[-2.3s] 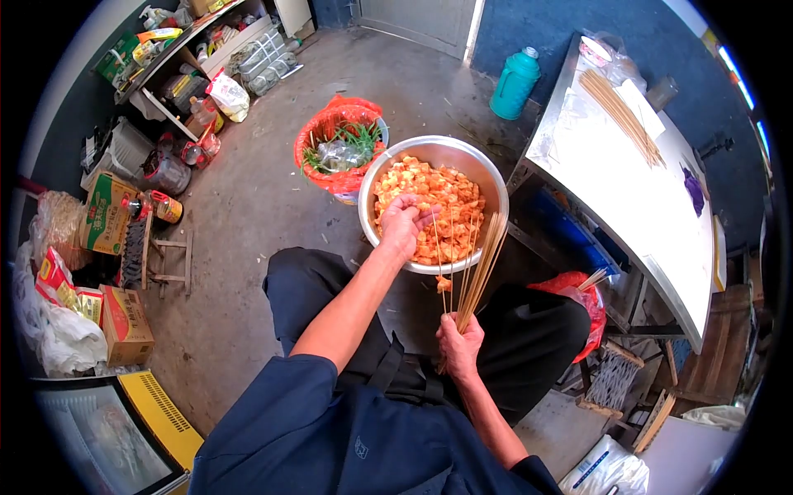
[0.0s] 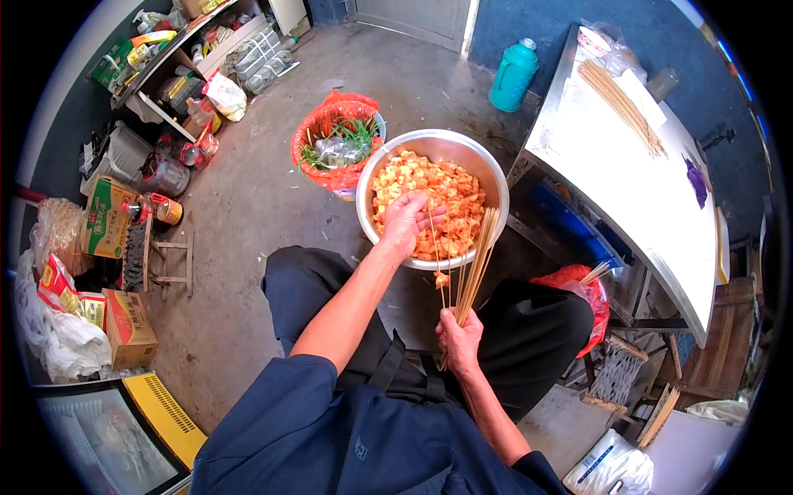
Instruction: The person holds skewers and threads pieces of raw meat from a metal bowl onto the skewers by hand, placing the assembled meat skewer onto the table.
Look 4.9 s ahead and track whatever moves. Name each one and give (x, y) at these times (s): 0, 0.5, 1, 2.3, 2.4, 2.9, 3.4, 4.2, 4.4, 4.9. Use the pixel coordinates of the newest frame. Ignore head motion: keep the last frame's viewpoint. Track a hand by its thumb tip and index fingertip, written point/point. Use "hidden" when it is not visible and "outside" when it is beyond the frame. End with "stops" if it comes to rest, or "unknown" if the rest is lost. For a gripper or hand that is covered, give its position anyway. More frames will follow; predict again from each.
bundle of bamboo skewers: hidden (474, 271) (477, 270) (476, 278) (473, 278) (482, 266) (488, 261) (497, 263) (493, 265) (488, 264)
bamboo skewer with meat: (437, 257) (438, 258) (440, 258) (442, 267) (441, 268) (449, 257) (455, 250) (464, 249) (461, 251) (452, 250)
left hand: (421, 194)/(424, 195) (428, 201)/(420, 198) (428, 199)/(421, 197) (441, 215)/(430, 216) (439, 217)/(429, 218) (450, 230)/(440, 231) (456, 236)/(447, 237) (416, 231)/(416, 228) (416, 233)/(417, 231) (423, 213)/(429, 199)

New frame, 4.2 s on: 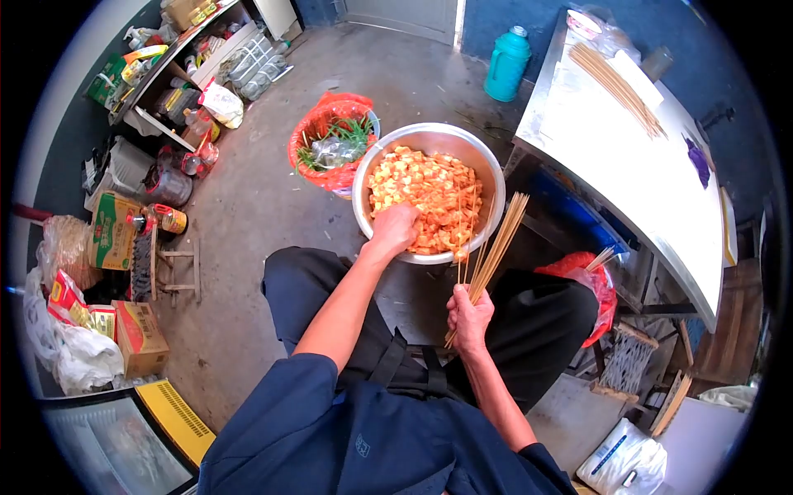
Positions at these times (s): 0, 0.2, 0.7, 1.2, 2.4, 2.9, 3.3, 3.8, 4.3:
bundle of bamboo skewers: (494, 254) (491, 255) (486, 255) (475, 256) (462, 256) (462, 256) (466, 260) (466, 262) (473, 265)
bamboo skewer with meat: (461, 241) (458, 243) (448, 243) (438, 246) (425, 249) (425, 249) (428, 252) (429, 256) (435, 259)
left hand: (412, 225)/(413, 223) (413, 228)/(414, 226) (418, 207)/(424, 192) (413, 198)/(415, 187) (405, 189)/(402, 187) (403, 185)/(397, 188) (412, 189)/(401, 190) (415, 197)/(408, 198) (433, 216)/(425, 218)
right hand: (460, 285)/(460, 291) (457, 287)/(458, 293) (451, 291)/(453, 295) (444, 295)/(446, 299) (437, 297)/(440, 302) stops

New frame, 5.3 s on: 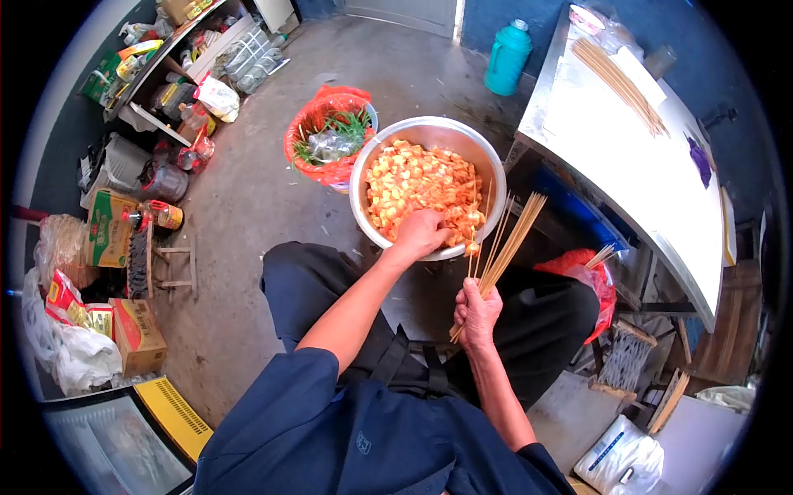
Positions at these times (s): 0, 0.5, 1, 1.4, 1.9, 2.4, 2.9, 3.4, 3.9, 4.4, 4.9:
bundle of bamboo skewers: (507, 251) (506, 252) (504, 254) (505, 254) (475, 252) (473, 253) (472, 257) (472, 262) (485, 249) (490, 253) (471, 266)
bamboo skewer with meat: (472, 238) (471, 241) (469, 241) (471, 240) (437, 245) (433, 244) (433, 247) (435, 252) (447, 243) (440, 229) (644, 186)
piece of raw meat: hidden hidden hidden (445, 219) (423, 191) (415, 185) (417, 186) (423, 199) (442, 223) hidden hidden
left hand: (449, 229)/(439, 228) (446, 241)/(447, 237) (451, 244)/(453, 238) (445, 216)/(443, 214) (417, 183)/(419, 183) (415, 182)/(410, 180) (421, 185)/(409, 186) (429, 198)/(416, 198) (443, 209)/(436, 204) (442, 177)/(432, 162) (667, 167)/(660, 155)
right hand: (469, 279)/(470, 284) (469, 283)/(469, 289) (467, 284)/(468, 289) (467, 284)/(467, 290) (444, 294)/(446, 298) (443, 295)/(444, 299) (443, 297)/(444, 302) (442, 302)/(443, 307) (452, 290)/(452, 294) (460, 287)/(455, 291) (451, 296)/(449, 304)

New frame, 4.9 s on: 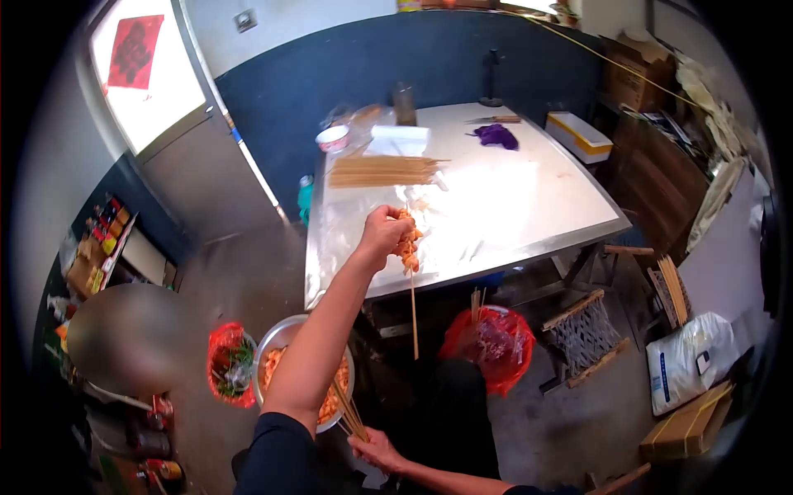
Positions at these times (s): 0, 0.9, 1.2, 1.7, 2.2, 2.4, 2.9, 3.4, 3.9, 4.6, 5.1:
bundle of bamboo skewers: (349, 412) (358, 389) (353, 377) (356, 383) (353, 401) (356, 399) (345, 402) (341, 406) stops
bamboo skewer with meat: (410, 257) (457, 231) stops
bamboo skewer with meat: hidden hidden hidden hidden hidden (338, 404) (328, 408) (321, 411) stops
left hand: (412, 224)/(405, 219) (284, 307)/(281, 300) (293, 400)/(292, 396) (309, 414)/(309, 411) (299, 389)/(298, 384) (306, 389)/(305, 383) (297, 385)/(298, 374) (293, 384)/(291, 372) (285, 378)/(283, 372) (296, 381)/(294, 379) (289, 379)/(287, 376)

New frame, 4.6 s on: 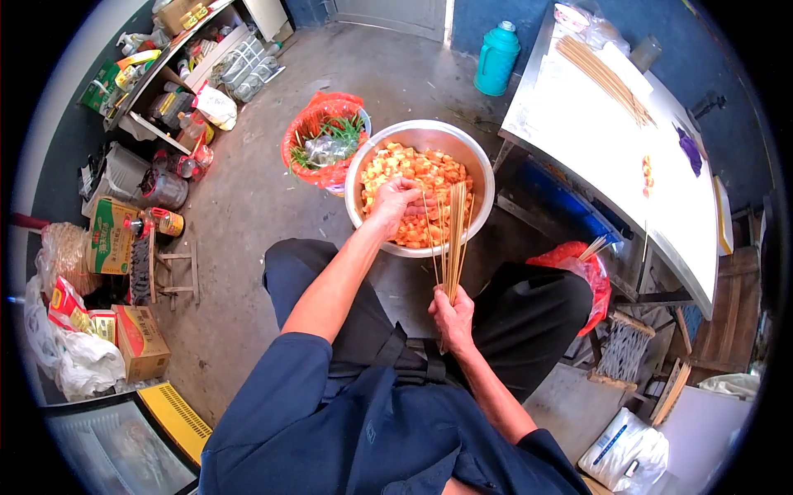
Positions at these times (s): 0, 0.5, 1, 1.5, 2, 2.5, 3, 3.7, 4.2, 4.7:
bundle of bamboo skewers: (454, 247) (449, 248) (451, 249) (452, 250) (459, 250) (458, 253) (477, 248) (478, 247) (470, 248) (457, 249)
bamboo skewer with meat: (430, 238) (426, 238) (426, 241) (427, 241) (427, 241) (428, 247) (449, 247) (448, 241) (439, 243) (428, 246)
left hand: (419, 189)/(417, 187) (412, 183)/(411, 179) (410, 181)/(411, 181) (415, 182)/(406, 183) (413, 184)/(403, 184) (418, 196)/(413, 195) (453, 228)/(446, 229) (415, 211)/(415, 203) (419, 188)/(423, 193) (413, 182)/(413, 180)

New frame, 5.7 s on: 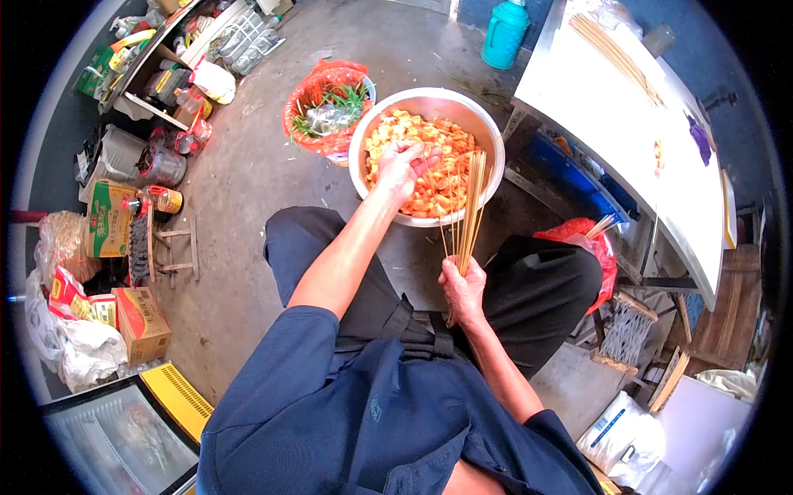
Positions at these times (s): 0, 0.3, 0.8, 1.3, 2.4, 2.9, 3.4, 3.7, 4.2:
bundle of bamboo skewers: (471, 218) (473, 219) (470, 219) (469, 225) (478, 221) (495, 213) (504, 220) (498, 218) (483, 217)
bamboo skewer with meat: (439, 214) (441, 215) (438, 215) (437, 223) (447, 212) (466, 200) (475, 207) (468, 206) (449, 211)
left hand: (419, 144)/(416, 144) (424, 146)/(419, 146) (423, 151)/(414, 148) (432, 165)/(422, 165) (449, 180)/(437, 182) (444, 169)/(439, 171) (453, 171)/(445, 165) (444, 159)/(443, 154) (429, 152)/(431, 147)
right hand: (446, 261)/(446, 264) (447, 260)/(448, 263) (447, 262)/(446, 264) (443, 270)/(443, 273) (446, 257)/(446, 260) (461, 245)/(460, 248) (470, 252)/(469, 254) (465, 253)/(463, 256) (453, 257)/(452, 259)

